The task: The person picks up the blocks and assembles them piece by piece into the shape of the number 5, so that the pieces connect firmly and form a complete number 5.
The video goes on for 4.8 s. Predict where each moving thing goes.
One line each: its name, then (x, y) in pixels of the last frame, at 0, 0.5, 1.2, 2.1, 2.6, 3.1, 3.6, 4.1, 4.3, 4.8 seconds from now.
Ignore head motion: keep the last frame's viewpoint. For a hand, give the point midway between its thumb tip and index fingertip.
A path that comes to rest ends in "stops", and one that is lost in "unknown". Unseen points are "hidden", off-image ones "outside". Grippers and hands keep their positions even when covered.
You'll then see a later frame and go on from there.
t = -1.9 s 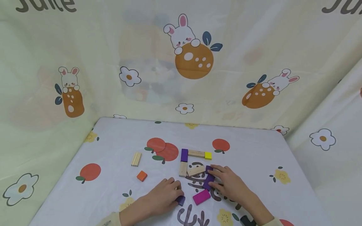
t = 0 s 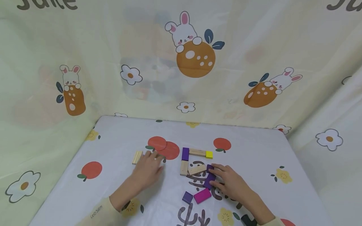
striped natural wood rectangular block: (137, 157) (138, 156) (145, 153) (173, 189) (176, 193) stops
small orange square block: (143, 174) (143, 174) (143, 174) (143, 174) (143, 174) (143, 174) (143, 174) (144, 174) (144, 174) (149, 170)
left hand: (169, 162) (144, 157) (150, 155) (179, 186) (183, 190) (184, 192) (183, 187) (157, 169) (152, 172) (156, 169)

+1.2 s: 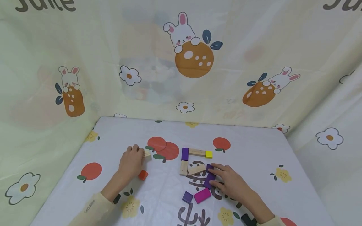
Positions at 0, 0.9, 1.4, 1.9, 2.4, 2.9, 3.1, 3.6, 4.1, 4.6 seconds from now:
striped natural wood rectangular block: (144, 154) (173, 189) (176, 193) stops
small orange square block: (143, 175) (143, 175) (143, 175) (143, 175) (143, 175) (143, 175) (144, 175) (149, 170) (163, 182) (165, 184)
left hand: (150, 155) (179, 186) (183, 190) (184, 192) (183, 187) (157, 169) (151, 172) (156, 169) (170, 179) (174, 183)

